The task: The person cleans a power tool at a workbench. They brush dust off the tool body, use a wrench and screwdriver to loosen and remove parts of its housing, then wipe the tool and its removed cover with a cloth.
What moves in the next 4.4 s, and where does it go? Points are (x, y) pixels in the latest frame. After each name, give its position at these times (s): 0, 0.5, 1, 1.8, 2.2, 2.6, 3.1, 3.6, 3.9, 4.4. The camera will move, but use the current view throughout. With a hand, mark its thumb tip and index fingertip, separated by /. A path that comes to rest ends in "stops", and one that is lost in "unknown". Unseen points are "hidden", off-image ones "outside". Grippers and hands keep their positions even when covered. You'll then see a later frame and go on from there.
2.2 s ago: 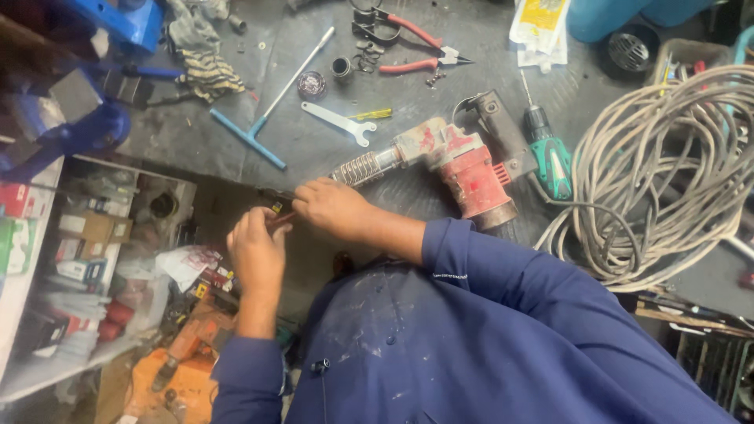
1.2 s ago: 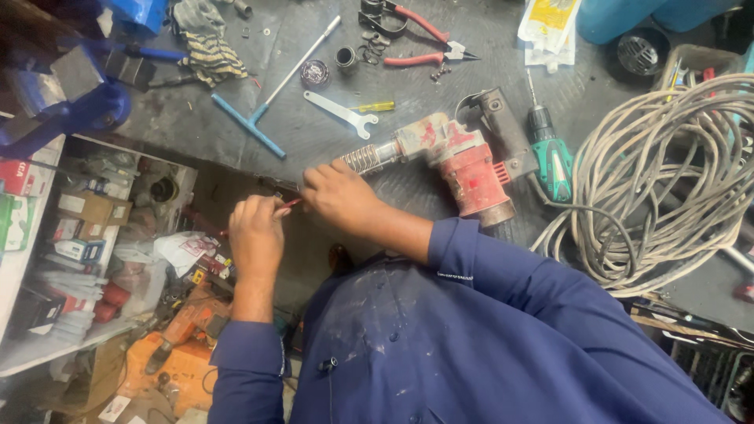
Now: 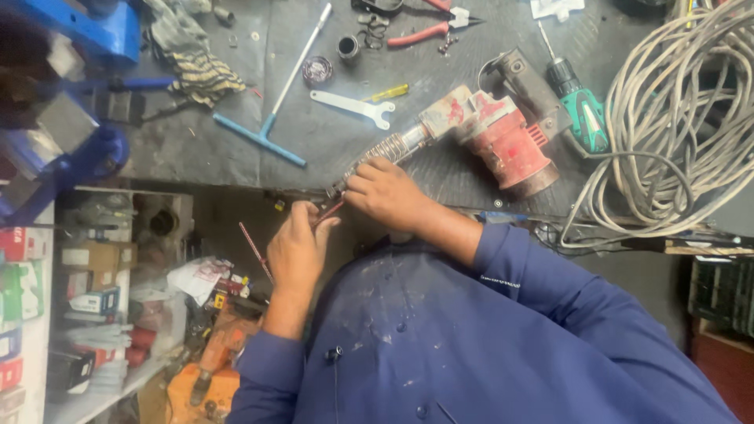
red and grey rotary hammer: (465, 124) (472, 119) (475, 115) (471, 117) (465, 118) (465, 114) (465, 125) (509, 144) (515, 114) (504, 116)
dark red T-handle wrench: (324, 214) (333, 217) (335, 209) (333, 211) (232, 207) (220, 122) (242, 79) (229, 83) stops
green cordless drill: (581, 112) (581, 112) (581, 112) (581, 112) (581, 112) (581, 112) (581, 112) (581, 112) (581, 112) (601, 110)
left hand: (330, 219)/(314, 212) (332, 220)/(326, 216) (329, 213)/(325, 212) (323, 212)/(317, 213) (246, 192)/(238, 187) (211, 132)/(215, 108) (251, 88)/(255, 68) (500, 208)/(540, 132) (532, 154)/(536, 63) (523, 161)/(509, 109)
right hand: (356, 204)/(351, 197) (369, 203)/(360, 197) (424, 160)/(414, 139) (427, 156)/(417, 148) (401, 103)/(397, 99) (401, 123)/(406, 87) (494, 201)/(559, 167) (492, 183)/(561, 133) (621, 112)/(653, 98) (568, 61)/(579, 48)

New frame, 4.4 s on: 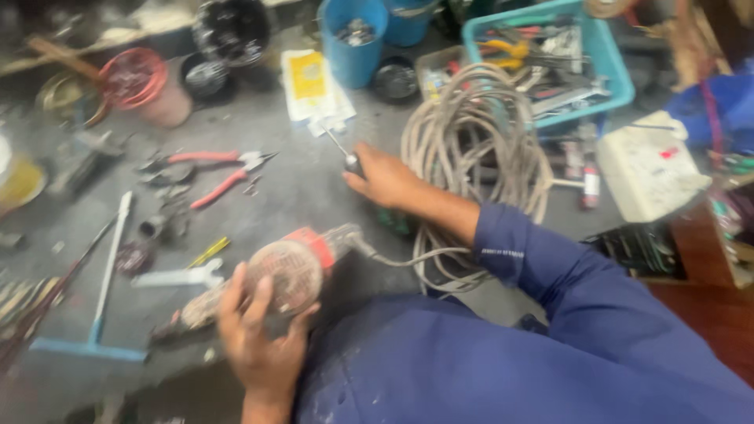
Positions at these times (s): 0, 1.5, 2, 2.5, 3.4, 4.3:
red and grey rotary hammer: (273, 280) (268, 257) (256, 262) (240, 273) (247, 274) (249, 257)
green cordless drill: (389, 206) hidden (278, 232) stops
long red-handled screwdriver: hidden hidden hidden hidden (82, 121) (98, 150)
left hand: (317, 302)/(267, 281) (316, 244)/(289, 214) (308, 258)/(254, 216) (269, 256)/(213, 204) (242, 235)/(269, 219) (252, 238)/(240, 201)
right hand: (347, 174)/(355, 157) outside unknown

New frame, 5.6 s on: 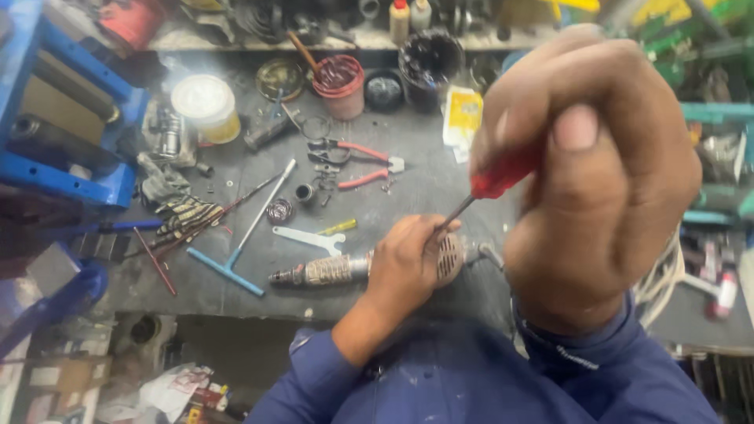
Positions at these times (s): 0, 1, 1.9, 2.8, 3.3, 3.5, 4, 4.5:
long red-handled screwdriver: (489, 183) (465, 183) (494, 160) (476, 233) (476, 185) (459, 176) (500, 127) (464, 172)
left hand: (440, 231)/(447, 223) (438, 240)/(443, 230) (436, 233)/(445, 221) (445, 261)/(443, 229) (431, 231)/(440, 216) (435, 225)/(435, 194) (435, 217)/(432, 208) (415, 222)/(424, 209)
right hand: (563, 109)/(491, 146) (569, 148)/(466, 158) (434, 183)/(469, 143) (456, 258)/(451, 236) (451, 212)/(446, 188) (443, 191)/(443, 173) (467, 167)/(478, 129) (445, 215)/(451, 175)

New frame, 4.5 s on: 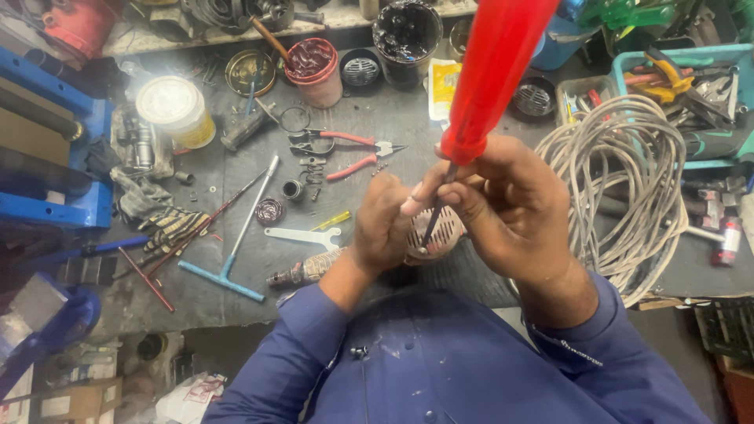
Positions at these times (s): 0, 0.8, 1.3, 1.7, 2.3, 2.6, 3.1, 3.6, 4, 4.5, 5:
red and grey rotary hammer: (412, 239) (413, 237) (413, 226) (410, 220) (413, 216) (413, 219) (413, 218) (412, 220) (412, 220) (404, 217) (394, 210)
long red-handled screwdriver: (463, 144) (455, 146) (452, 119) (451, 101) (439, 98) (436, 106) (435, 107) (431, 111) (419, 125) (427, 91) (410, 74)
left hand: (414, 204)/(421, 190) (434, 229)/(422, 216) (430, 206)/(417, 195) (402, 193)/(423, 191) (407, 193)/(424, 190) (409, 197)/(425, 194) (408, 195)/(421, 199) (409, 197)/(420, 199) (410, 201)/(424, 197) (438, 204)/(423, 182) (447, 200)/(395, 157)
right hand: (447, 193)/(450, 149) (442, 184)/(447, 147) (435, 162)/(445, 121) (435, 143)/(444, 102) (428, 145)/(442, 100) (425, 149)/(434, 110) (425, 149)/(434, 109) (424, 152)/(431, 114) (415, 163)/(423, 127) (480, 49)/outside (470, 13)/(434, 51)

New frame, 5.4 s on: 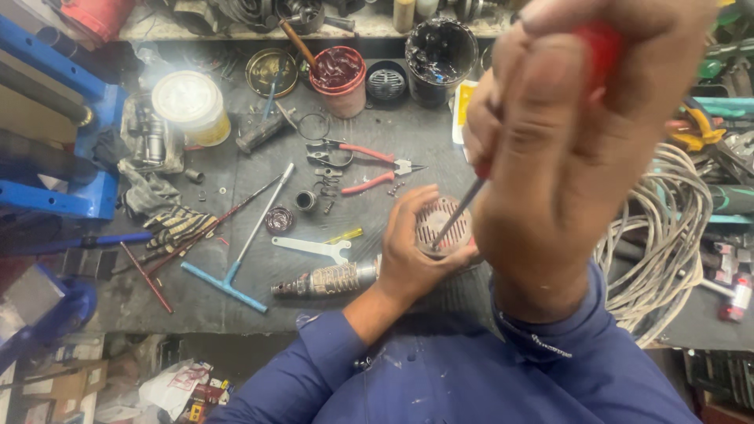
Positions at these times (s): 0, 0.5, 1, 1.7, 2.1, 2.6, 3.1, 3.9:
red and grey rotary hammer: (418, 245) (420, 246) (421, 271) (413, 247) (413, 251) (415, 252) (410, 246) (411, 253)
long red-handled screwdriver: (507, 147) (538, 202) (476, 148) (513, 212) (514, 217) (527, 214) (527, 204) (505, 250)
left hand: (475, 249)/(432, 195) (473, 250)/(443, 206) (480, 286)/(455, 240) (451, 270)/(442, 203) (456, 275)/(440, 198) (456, 277)/(440, 202) (456, 272)/(440, 196) (456, 279)/(442, 205)
right hand: (561, 53)/(541, 52) (568, 108)/(585, 74) (545, 91)/(503, 100) (553, 246)/(561, 211) (496, 241)/(538, 195) (616, 210)/(549, 196) (634, 193)/(591, 218) (608, 267)/(613, 272)

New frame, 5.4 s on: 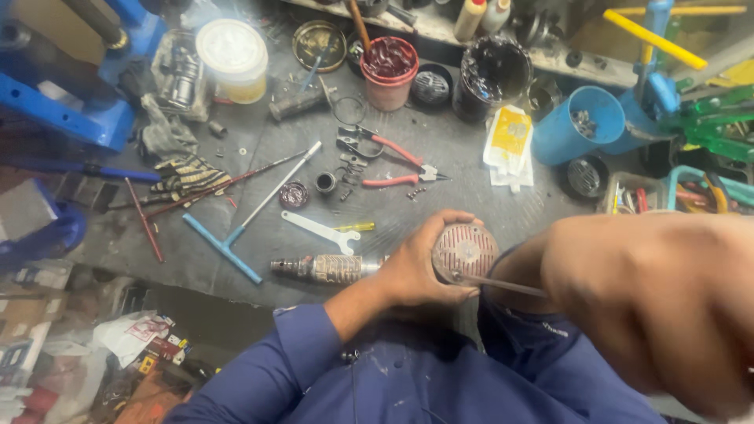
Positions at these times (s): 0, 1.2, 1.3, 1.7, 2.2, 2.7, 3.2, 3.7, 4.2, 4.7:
red and grey rotary hammer: (430, 261) (431, 269) (432, 274) (428, 305) (420, 319) (433, 311) (443, 325) stops
long red-handled screwdriver: (577, 297) (568, 326) (591, 343) (598, 395) outside outside outside hidden outside outside
left hand: (472, 294)/(470, 217) (470, 301)/(469, 224) (470, 308)/(468, 229) (464, 342)/(470, 270) (459, 352)/(469, 327) (450, 332)/(458, 327) (458, 342)/(478, 331) (448, 347)/(459, 336) (453, 366)/(460, 358) (450, 361)/(468, 352)
right hand: (709, 334)/(684, 324) (717, 388)/(688, 392) (747, 420)/(700, 408) outside/(658, 419) outside outside outside unknown

